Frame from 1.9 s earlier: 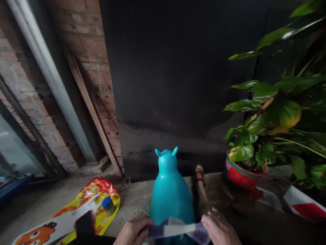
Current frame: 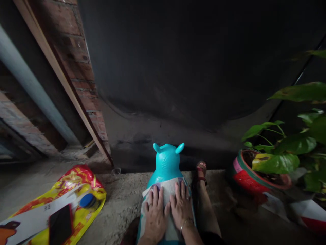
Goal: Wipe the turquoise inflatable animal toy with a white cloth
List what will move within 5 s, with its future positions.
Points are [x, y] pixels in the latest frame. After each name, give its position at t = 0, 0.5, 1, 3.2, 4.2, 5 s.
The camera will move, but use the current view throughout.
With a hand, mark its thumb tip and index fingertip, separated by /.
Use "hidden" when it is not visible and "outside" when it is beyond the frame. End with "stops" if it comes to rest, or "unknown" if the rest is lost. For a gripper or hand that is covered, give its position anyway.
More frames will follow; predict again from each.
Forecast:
white cloth with purple checks: [167, 204] [167, 204] [164, 204] [164, 200] [167, 199] [168, 212]
left hand: [164, 204]/[161, 190] [162, 217]/[160, 201] [160, 213]/[157, 197] [158, 210]/[159, 195] [163, 208]/[162, 193] unknown
right hand: [173, 197]/[176, 185] [173, 208]/[176, 196] [166, 211]/[166, 198] [167, 200]/[171, 188] [176, 195]/[178, 184] [171, 213]/[175, 204]

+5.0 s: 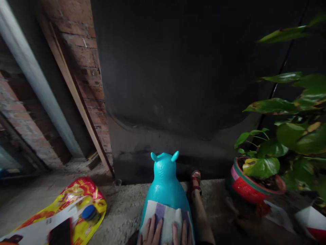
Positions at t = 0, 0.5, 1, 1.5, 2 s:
white cloth with purple checks: [167, 222] [162, 203] [165, 219] [161, 203] [164, 223]
right hand: [170, 223]/[174, 213] [165, 204]/[167, 191] [167, 209]/[170, 194] [159, 208]/[158, 193] [170, 197]/[170, 186]

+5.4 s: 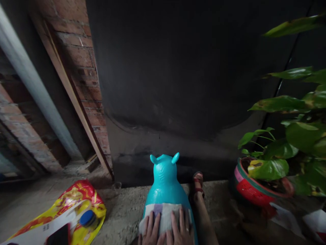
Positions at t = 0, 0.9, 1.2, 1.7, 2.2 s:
white cloth with purple checks: [166, 222] [166, 225] [161, 207] [163, 226] [159, 212]
left hand: [160, 228]/[158, 212] [158, 236]/[157, 219] [152, 209]/[151, 198] [156, 242]/[156, 227] [149, 215]/[149, 206]
right hand: [169, 221]/[174, 211] [175, 190]/[178, 179] [156, 222]/[156, 204] unknown

